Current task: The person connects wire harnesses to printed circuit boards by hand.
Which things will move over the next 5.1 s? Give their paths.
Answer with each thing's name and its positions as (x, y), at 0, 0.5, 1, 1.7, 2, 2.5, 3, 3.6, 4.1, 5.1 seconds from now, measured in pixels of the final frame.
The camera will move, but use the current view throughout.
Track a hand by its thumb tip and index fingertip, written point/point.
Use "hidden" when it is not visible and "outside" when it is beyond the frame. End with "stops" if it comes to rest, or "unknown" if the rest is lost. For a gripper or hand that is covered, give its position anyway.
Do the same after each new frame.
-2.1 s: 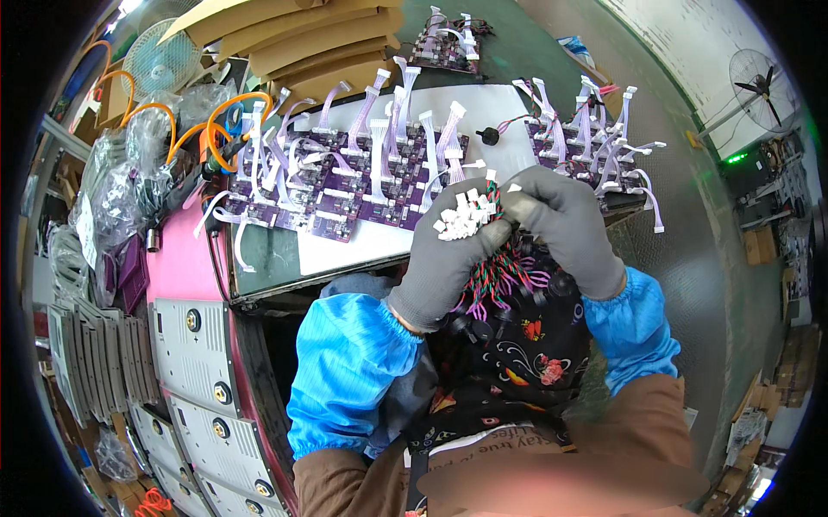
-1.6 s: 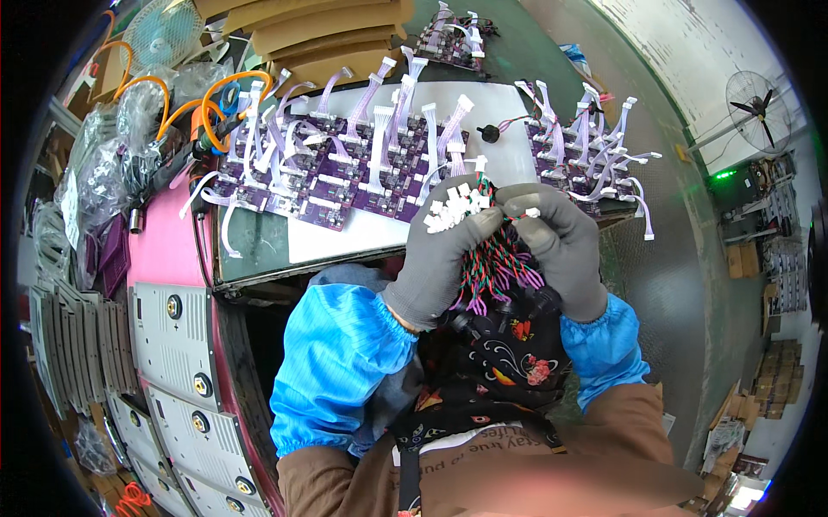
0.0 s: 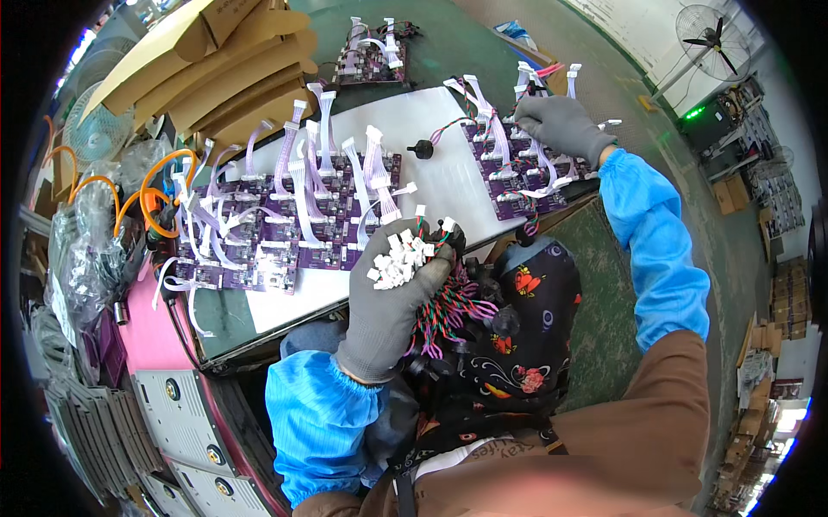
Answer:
bundle of twisted wire harnesses with white plugs: (439, 296) (440, 299) (440, 299) (439, 301) (440, 291) (426, 295) (409, 281) (413, 292) (418, 296) (426, 297)
twisted wire harness with white plug: hidden hidden hidden hidden hidden hidden (417, 224) (499, 124) (516, 133) (512, 137)
left hand: (445, 267)/(427, 230) (448, 267)/(427, 231) (449, 267)/(429, 233) (449, 268)/(431, 233) (442, 260)/(426, 221) (423, 264)/(412, 211) (395, 245)/(380, 207) (390, 264)/(381, 236) (402, 270)/(382, 236) (420, 283)/(392, 247)
right hand: (521, 123)/(523, 118) (525, 124)/(530, 123) (525, 128)/(530, 125) (520, 133)/(517, 128) (509, 138)/(503, 114) (459, 250)/(438, 207) (439, 232)/(430, 213) (516, 125)/(508, 119) (528, 136)/(530, 131) (534, 143)/(532, 141)

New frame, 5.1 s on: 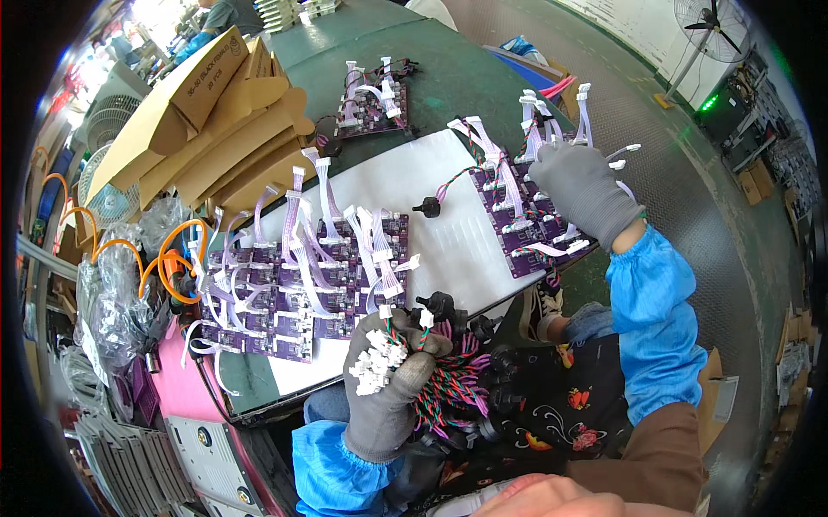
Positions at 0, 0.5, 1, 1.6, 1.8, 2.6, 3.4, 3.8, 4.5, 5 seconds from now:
bundle of twisted wire harnesses with white plugs: (437, 375) (437, 374) (430, 369) (427, 362) (429, 370) (425, 378) (435, 369) (439, 367) (443, 372) (441, 377)
twisted wire harness with white plug: hidden hidden hidden (597, 130) (555, 173) (552, 198) hidden hidden hidden hidden
twisted wire harness with white plug: hidden hidden hidden hidden hidden hidden hidden (431, 287) (595, 224) (572, 221)
left hand: (428, 364)/(401, 321) (425, 362)/(401, 321) (414, 336)/(402, 291) (401, 332)/(394, 296) (405, 342)/(391, 299) (436, 356)/(412, 307) (440, 341)/(415, 275) (441, 337)/(408, 266) (450, 344)/(422, 281) (452, 347)/(425, 286)
right hand: (553, 177)/(552, 175) (541, 188)/(544, 187) (470, 251)/(460, 226) (603, 133)/(570, 118) (567, 174)/(557, 159) (570, 204)/(571, 200) (470, 273)/(464, 237) (431, 292)/(423, 293) (608, 212)/(597, 202) (584, 216)/(583, 214)

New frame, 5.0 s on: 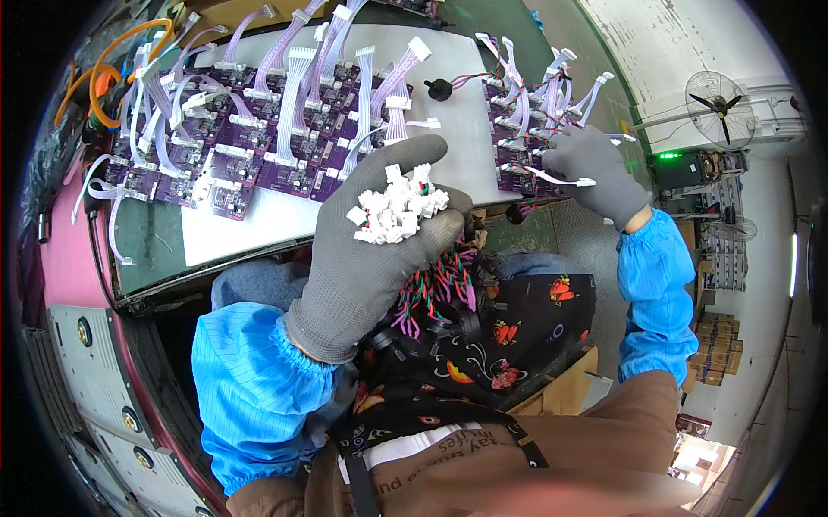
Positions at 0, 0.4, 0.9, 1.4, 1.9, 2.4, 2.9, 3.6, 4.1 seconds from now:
bundle of twisted wire harnesses with white plugs: (427, 261) (429, 263) (428, 263) (426, 263) (419, 270) (423, 270) (436, 288) (436, 162) (455, 250)
purple circuit board panel with ribbon cables: (521, 140) (521, 140) (521, 140) (553, 106) outside (476, 4) stops
purple circuit board panel with ribbon cables: (588, 141) (588, 141) (588, 141) (588, 141) (588, 141) (588, 141) (569, 121) (480, 134) (480, 134)
twisted wire harness with white plug: hidden hidden hidden hidden hidden hidden hidden (464, 114) (565, 112)
left hand: (456, 226)/(437, 153) (458, 228)/(439, 153) (458, 223)/(439, 149) (451, 225)/(433, 154) (450, 233)/(421, 163) (450, 239)/(417, 164) (454, 275)/(437, 171) (472, 99)/(448, 47) (500, 230)/(500, 153)
right hand: (559, 169)/(559, 167) (557, 166)/(562, 166) (549, 164)/(551, 162) (579, 134)/(585, 128) outside (577, 29)/(586, 14) (551, 108)/(555, 103) (474, 136)/(471, 119) (572, 82)/(555, 72)

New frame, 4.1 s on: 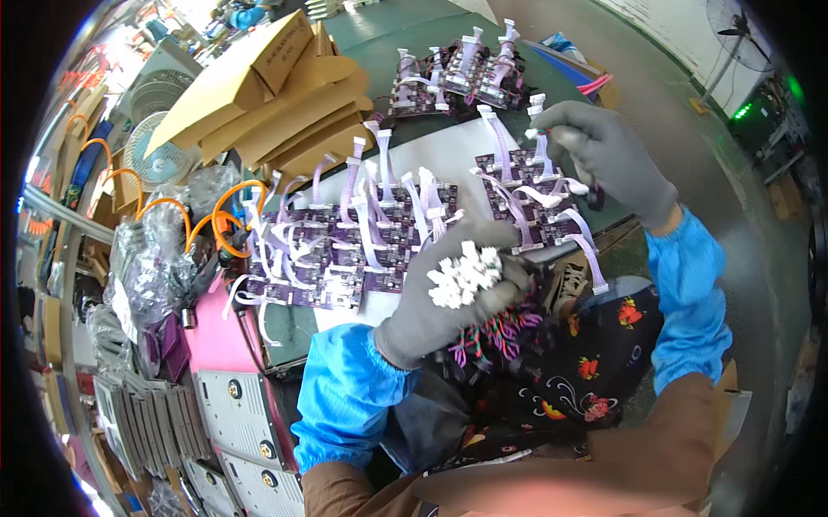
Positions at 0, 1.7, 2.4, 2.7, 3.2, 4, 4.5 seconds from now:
bundle of twisted wire harnesses with white plugs: (486, 315) (530, 356) (531, 352) (534, 354) (534, 354) (523, 345) (524, 347)
twisted wire harness with white plug: (569, 162) (556, 178) (557, 162) (512, 144) (569, 144) (555, 164) (549, 165)
left hand: (515, 294)/(512, 231) (555, 361)/(575, 322) (557, 356)/(577, 319) (559, 356)/(578, 317) (554, 361)/(577, 320) (545, 355)/(563, 314) (544, 357)/(561, 319)
right hand: (561, 131)/(546, 129) (568, 179)/(554, 168) (563, 158)/(561, 151) (524, 139)/(529, 135) (566, 140)/(569, 138) (537, 141)/(536, 134) (537, 148)/(535, 140)

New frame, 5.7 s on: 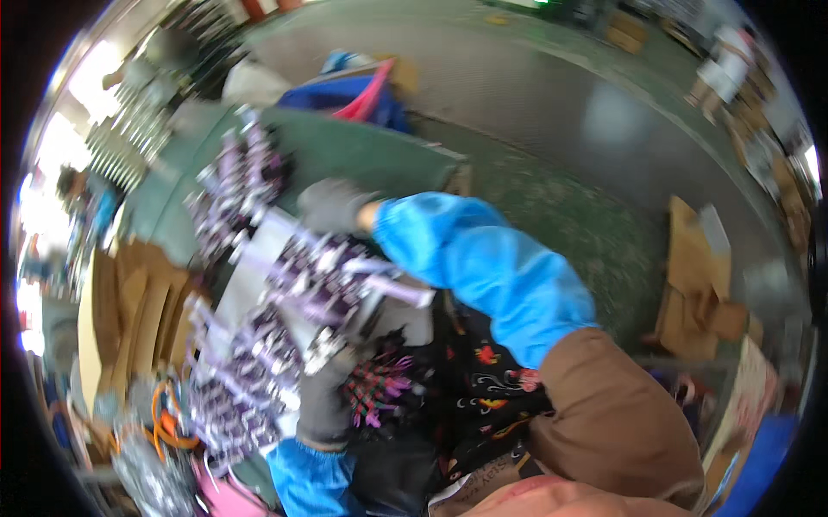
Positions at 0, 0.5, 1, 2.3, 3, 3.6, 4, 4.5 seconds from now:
bundle of twisted wire harnesses with white plugs: (367, 377) (338, 399) (323, 373) (332, 378) (343, 387) (355, 390) (322, 370) (321, 367)
twisted wire harness with white plug: hidden hidden (306, 349) (336, 229) (329, 217) (340, 218) hidden hidden
left hand: (349, 353)/(356, 341) (299, 381)/(287, 330) (274, 353)/(263, 308) (302, 359)/(286, 323) (345, 371)/(323, 326) (366, 371)/(337, 327) (286, 349)/(289, 315) (291, 338)/(290, 306)
right hand: (313, 220)/(320, 213) (293, 215)/(289, 204) (312, 352)/(305, 331) (337, 225)/(336, 220) (343, 217)/(342, 215) (349, 215)/(351, 213) (303, 240)/(294, 224) (308, 320)/(304, 308)

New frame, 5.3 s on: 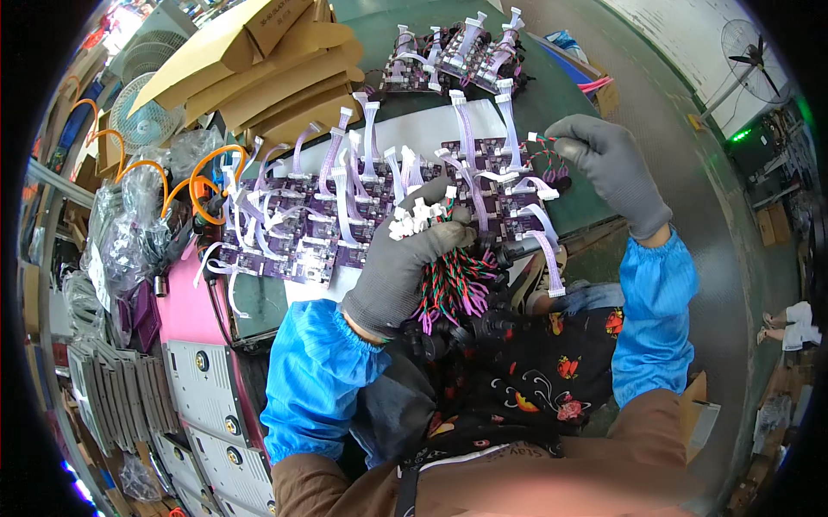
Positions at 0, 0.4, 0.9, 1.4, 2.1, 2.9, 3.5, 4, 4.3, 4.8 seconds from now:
twisted wire harness with white plug: (549, 142) (548, 183) (539, 176) (536, 177) (537, 177) (559, 201) (559, 201) hidden hidden hidden
twisted wire harness with white plug: hidden hidden hidden hidden hidden (457, 197) (574, 256) (569, 195) (567, 196) (559, 199)
left hand: (455, 227)/(446, 187) (456, 232)/(451, 190) (458, 232)/(451, 189) (460, 232)/(456, 191) (461, 230)/(452, 187) (442, 213)/(446, 177) (443, 213)/(441, 180) (450, 213)/(451, 177) (456, 215)/(453, 175) (459, 216)/(455, 178)
right hand: (564, 140)/(555, 133) (550, 181)/(557, 181) (540, 175)/(551, 178) (537, 179)/(550, 181) (538, 183)/(544, 173) (459, 242)/(459, 227) (592, 251)/(593, 233) (577, 197)/(567, 188) (575, 194)/(563, 189) (562, 198)/(560, 191)

